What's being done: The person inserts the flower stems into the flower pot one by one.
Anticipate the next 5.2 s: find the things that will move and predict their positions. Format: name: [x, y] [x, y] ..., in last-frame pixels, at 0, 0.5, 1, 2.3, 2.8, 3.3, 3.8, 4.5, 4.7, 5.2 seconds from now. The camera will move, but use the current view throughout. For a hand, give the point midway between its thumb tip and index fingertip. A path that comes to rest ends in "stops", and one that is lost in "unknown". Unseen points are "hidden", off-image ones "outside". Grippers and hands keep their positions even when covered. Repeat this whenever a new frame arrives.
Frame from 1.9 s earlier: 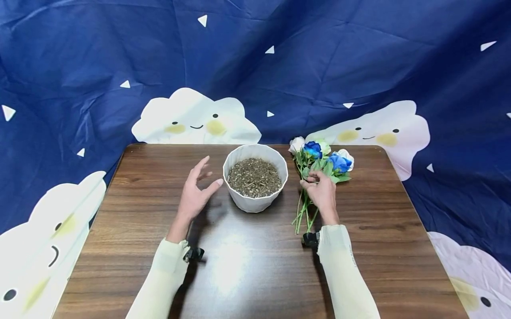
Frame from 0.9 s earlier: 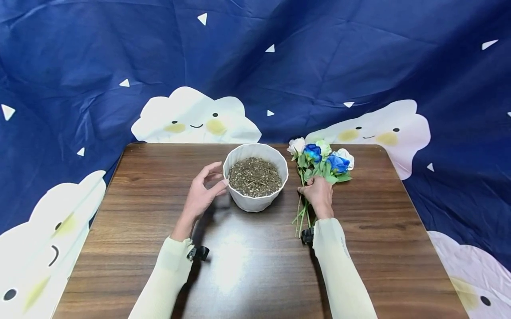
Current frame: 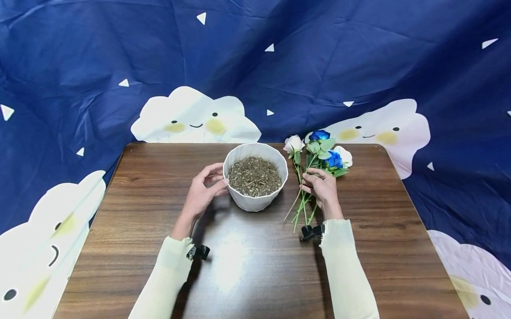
blue rose: [312, 158] [316, 155] [322, 148] [325, 110] [314, 113] [311, 112] [293, 116] [276, 120] [271, 122] [267, 126]
right hand: [310, 172] [312, 167] [317, 160] [312, 130] [300, 133] [295, 133] [283, 139] [272, 144] [269, 145] [267, 146]

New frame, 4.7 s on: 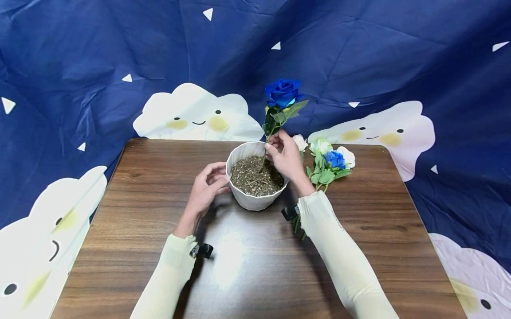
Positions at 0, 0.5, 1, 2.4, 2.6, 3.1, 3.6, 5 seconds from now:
blue rose: [275, 121] [272, 125] [267, 125] [241, 119] stops
right hand: [273, 144] [271, 145] [266, 146] [277, 144] [289, 143] [305, 145] [318, 154] [314, 182]

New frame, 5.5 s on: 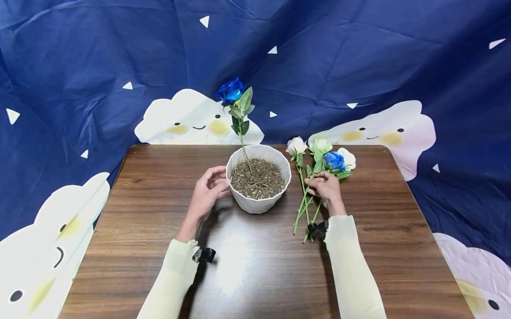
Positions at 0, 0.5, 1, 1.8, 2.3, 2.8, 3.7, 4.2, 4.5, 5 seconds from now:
pale green rose: [317, 167] [317, 165] [322, 161] [332, 149] [336, 143] [341, 132] [326, 125] [309, 122] [302, 121] [293, 119]
right hand: [315, 179] [316, 173] [323, 167] [335, 148] [338, 143] [335, 131] [313, 132] [298, 134] [292, 133] [284, 133]

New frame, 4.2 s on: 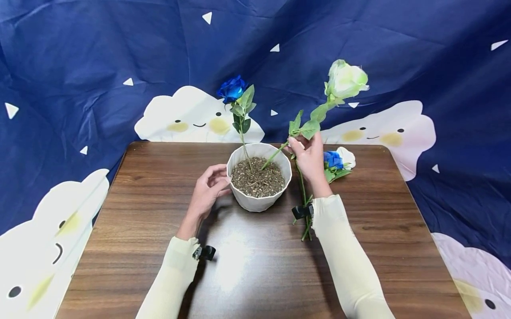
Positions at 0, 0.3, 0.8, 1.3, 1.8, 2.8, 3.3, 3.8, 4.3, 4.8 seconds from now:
pale green rose: [312, 121] [304, 120] [295, 118] [291, 118] [277, 119] [270, 118] [272, 115] [277, 115] stops
right hand: [300, 132] [293, 132] [285, 132] [280, 136] [273, 141] [270, 143] [276, 144] [291, 141] [307, 143] [311, 154]

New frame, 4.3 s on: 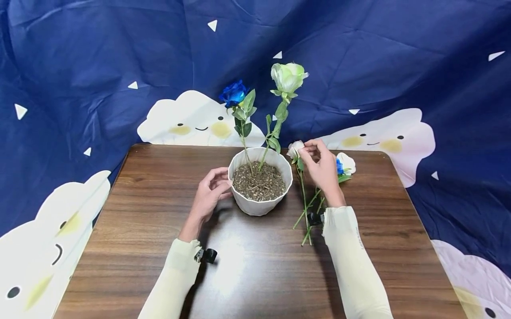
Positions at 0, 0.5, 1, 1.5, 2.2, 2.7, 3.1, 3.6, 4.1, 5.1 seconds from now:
pale pink rose: [301, 175] [301, 175] [301, 175] [301, 175] [301, 175] [308, 169] [314, 161] [320, 156] [328, 149] [331, 135]
right hand: [308, 148] [312, 159] [311, 166] [307, 173] [306, 176] [313, 165] [319, 161] [324, 156] [330, 149] [336, 135]

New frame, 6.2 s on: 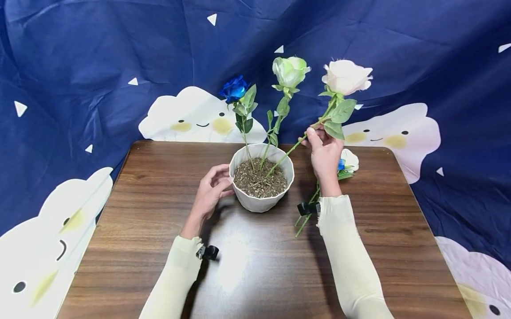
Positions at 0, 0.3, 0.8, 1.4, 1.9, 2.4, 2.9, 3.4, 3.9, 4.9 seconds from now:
pale pink rose: [322, 120] [314, 120] [308, 120] [293, 121] [282, 123] [271, 124] stops
right hand: [318, 126] [312, 127] [300, 131] [288, 137] [281, 142] [275, 141] [271, 140] [272, 142] [294, 139] [338, 155]

